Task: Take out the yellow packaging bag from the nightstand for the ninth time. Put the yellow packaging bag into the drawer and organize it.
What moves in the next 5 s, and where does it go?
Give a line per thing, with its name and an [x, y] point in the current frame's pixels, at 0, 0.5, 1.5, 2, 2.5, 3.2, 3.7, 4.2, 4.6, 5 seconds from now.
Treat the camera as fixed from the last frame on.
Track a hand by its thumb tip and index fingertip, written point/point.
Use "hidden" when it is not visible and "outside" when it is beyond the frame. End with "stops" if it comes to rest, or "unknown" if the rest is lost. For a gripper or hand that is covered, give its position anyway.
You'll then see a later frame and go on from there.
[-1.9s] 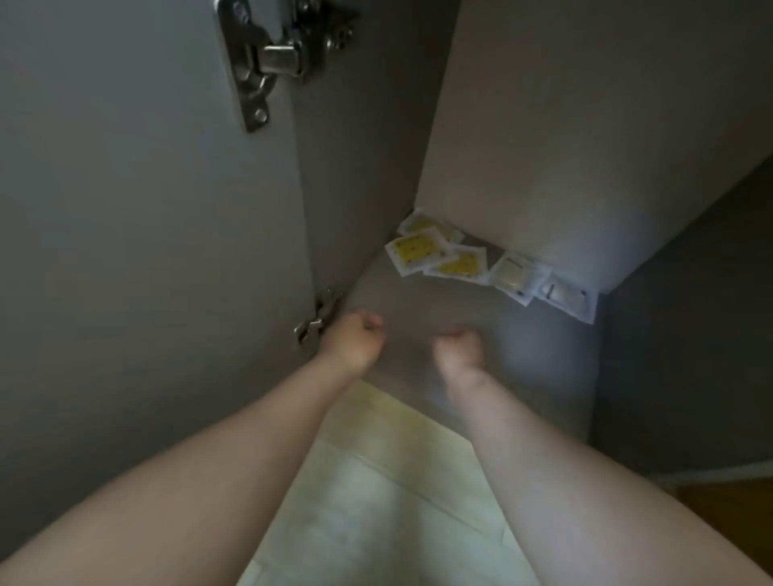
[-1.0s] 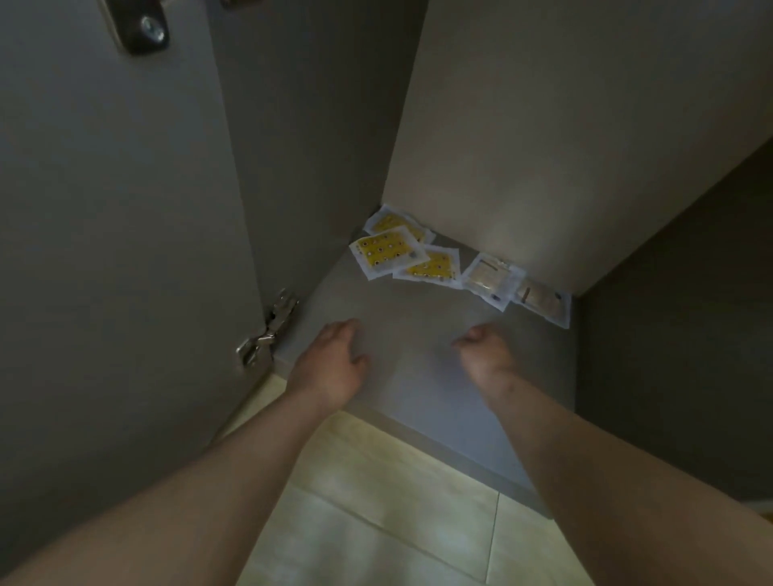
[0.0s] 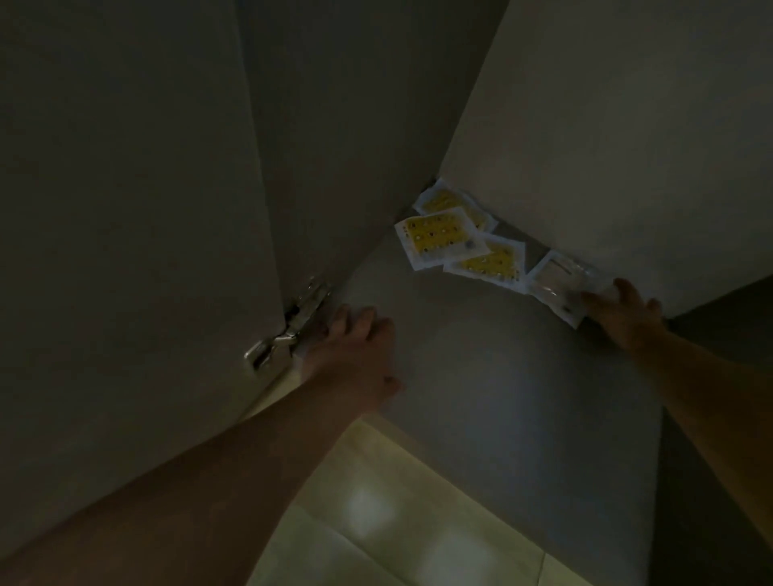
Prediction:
bunch of yellow and white packets: [495, 251] [472, 236] [470, 271] [442, 348] [448, 349] [426, 381] [413, 416] [402, 385] [370, 450] [364, 490]
left hand: [403, 374]/[391, 310] [402, 377]/[396, 310] [408, 383]/[384, 284] [411, 414]/[405, 319] [429, 404]/[406, 321] [413, 534]/[437, 410] [399, 475]/[426, 403] [365, 391]/[389, 356] [365, 465]/[374, 450] [346, 511]/[353, 439]
right hand: [580, 296]/[617, 282] [453, 252]/[492, 232] [423, 301]/[440, 264] [465, 329]/[480, 294] [464, 317]/[480, 292] [480, 333]/[502, 304] [450, 395]/[440, 359] [479, 376]/[475, 378] [421, 428]/[417, 433] [438, 466]/[420, 471]

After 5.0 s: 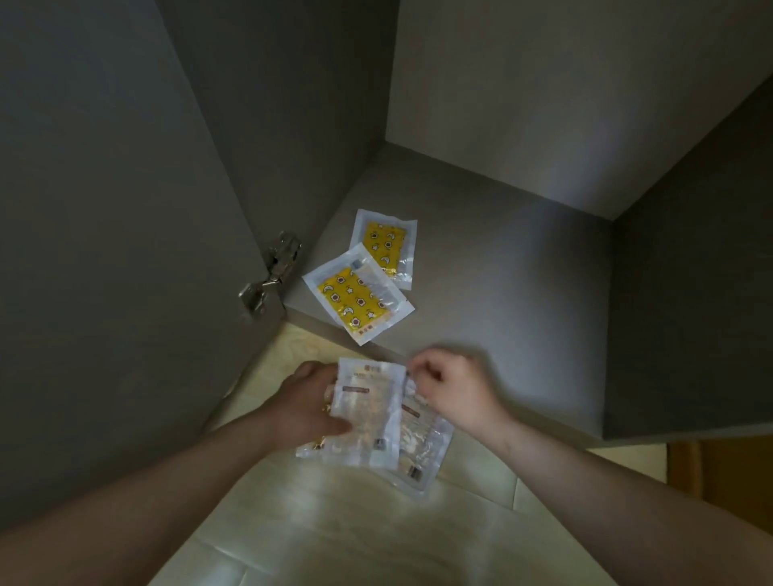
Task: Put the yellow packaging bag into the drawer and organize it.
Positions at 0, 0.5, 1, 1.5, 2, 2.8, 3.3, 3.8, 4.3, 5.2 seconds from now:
bunch of yellow and white packets: [366, 405] [366, 373] [368, 365] [373, 338] [378, 410] [363, 399] [362, 366] [328, 344] hidden hidden
gray nightstand door: [118, 254] [118, 254] [118, 254] [118, 254] [118, 254] [118, 254] [118, 254] [118, 254] [118, 254] outside
left hand: [351, 417]/[349, 366] [337, 398]/[323, 368] [316, 299]/[318, 297] [350, 310]/[347, 298] [337, 381]/[306, 374] [364, 393]/[356, 403] [362, 369]/[363, 351] [299, 278]/[305, 315] unknown
right hand: [416, 366]/[402, 372] [348, 325]/[359, 265] [378, 347]/[370, 334] [372, 289]/[385, 271] [385, 403]/[422, 348] [364, 385]/[436, 352] [357, 351]/[377, 332] [335, 308]/[339, 294] unknown

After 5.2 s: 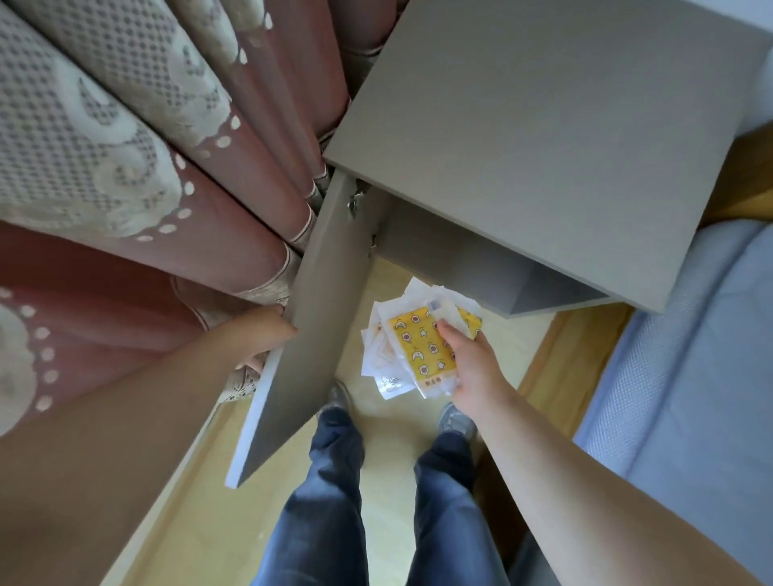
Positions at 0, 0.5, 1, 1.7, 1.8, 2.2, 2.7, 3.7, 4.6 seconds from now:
bunch of yellow and white packets: [419, 340] [480, 365] [582, 363] [636, 357] [673, 344] hidden hidden hidden hidden
gray nightstand door: [308, 324] [341, 338] [399, 247] [433, 253] [433, 253] [433, 253] [433, 253] hidden hidden
left hand: [297, 335]/[300, 329] [348, 341]/[353, 339] [492, 281]/[491, 287] [638, 295]/[591, 297] [667, 275]/[638, 275] unknown
right hand: [437, 319]/[440, 312] [501, 347]/[500, 342] [614, 354]/[616, 346] [666, 345]/[655, 328] [705, 324]/[704, 307] unknown

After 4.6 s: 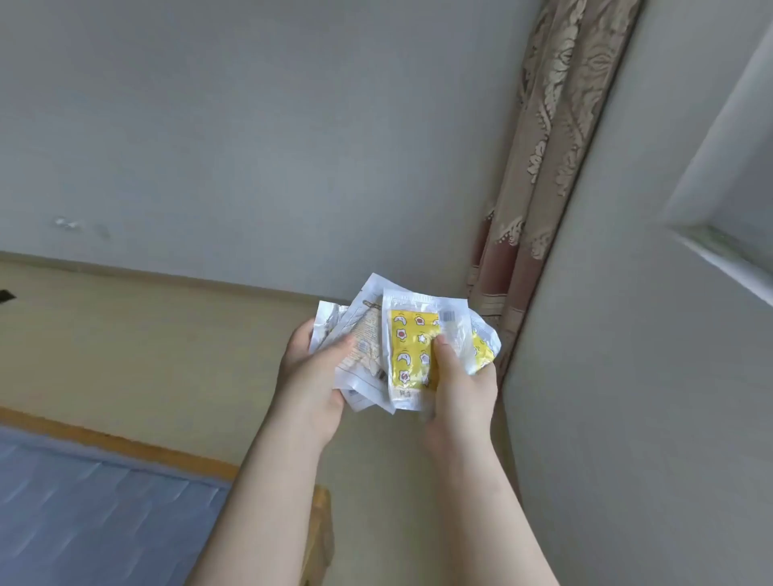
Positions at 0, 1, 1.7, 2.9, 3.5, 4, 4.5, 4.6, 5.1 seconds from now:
bunch of yellow and white packets: [402, 346] [391, 185] [176, 168] outside outside outside outside outside hidden
left hand: [356, 338]/[347, 312] [376, 176]/[374, 179] [155, 162]/[152, 165] outside outside outside outside outside unknown
right hand: [434, 342]/[445, 336] [400, 177]/[403, 174] [179, 160]/[186, 160] outside outside outside outside outside unknown

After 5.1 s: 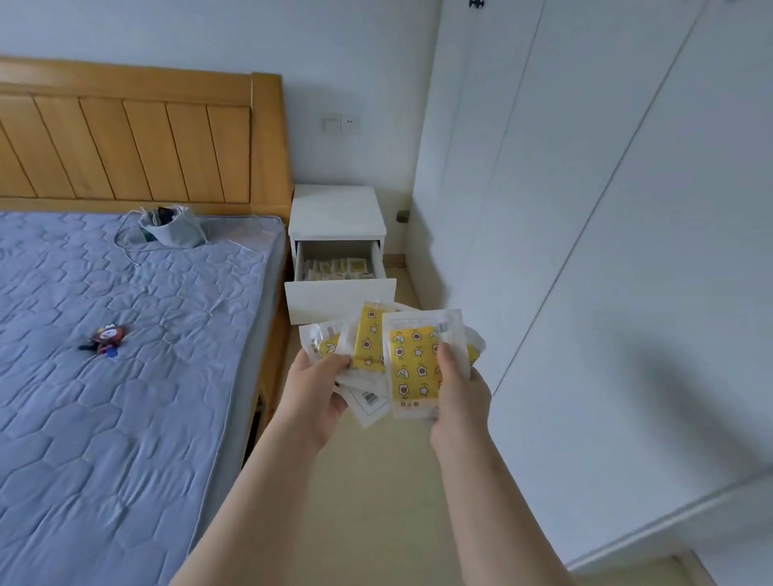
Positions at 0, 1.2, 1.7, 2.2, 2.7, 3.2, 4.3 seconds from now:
bunch of yellow and white packets: [393, 359] [336, 226] [340, 249] [341, 256] stops
left hand: [351, 357]/[348, 336] [328, 227]/[325, 221] [334, 244]/[338, 244] [334, 252]/[340, 251] [339, 252]/[342, 253] [335, 253]/[338, 250] [338, 261]/[336, 259]
right hand: [439, 342]/[432, 348] [356, 223]/[350, 225] [352, 242]/[349, 245] [348, 248]/[347, 251] [345, 247]/[342, 248] [342, 251]/[345, 253] [347, 255]/[350, 254]

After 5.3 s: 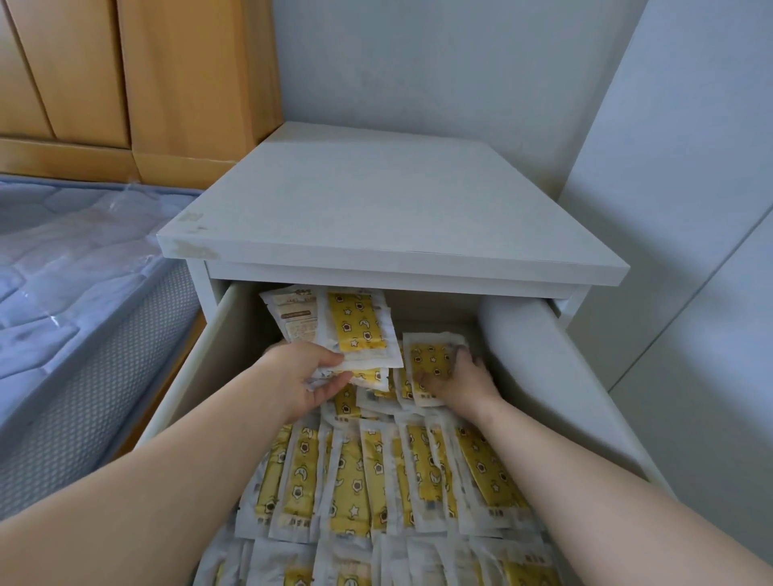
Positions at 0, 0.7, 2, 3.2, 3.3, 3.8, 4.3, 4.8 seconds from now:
bunch of yellow and white packets: [356, 338] [352, 338] [440, 340] [440, 362] [436, 364] [433, 370] [442, 371] [449, 365]
left hand: [351, 363]/[333, 352] [347, 365]/[325, 353] [415, 331]/[409, 326] [400, 346]/[413, 318] [404, 356]/[417, 332] [421, 365]/[426, 350] [440, 369]/[443, 339] [482, 406]/[464, 348]
right hand: [413, 369]/[449, 342] [462, 376]/[462, 353] [483, 337]/[490, 302] [483, 361]/[475, 347] [466, 371]/[468, 349] [464, 349]/[455, 341] [472, 345]/[473, 337] [469, 345]/[475, 340]

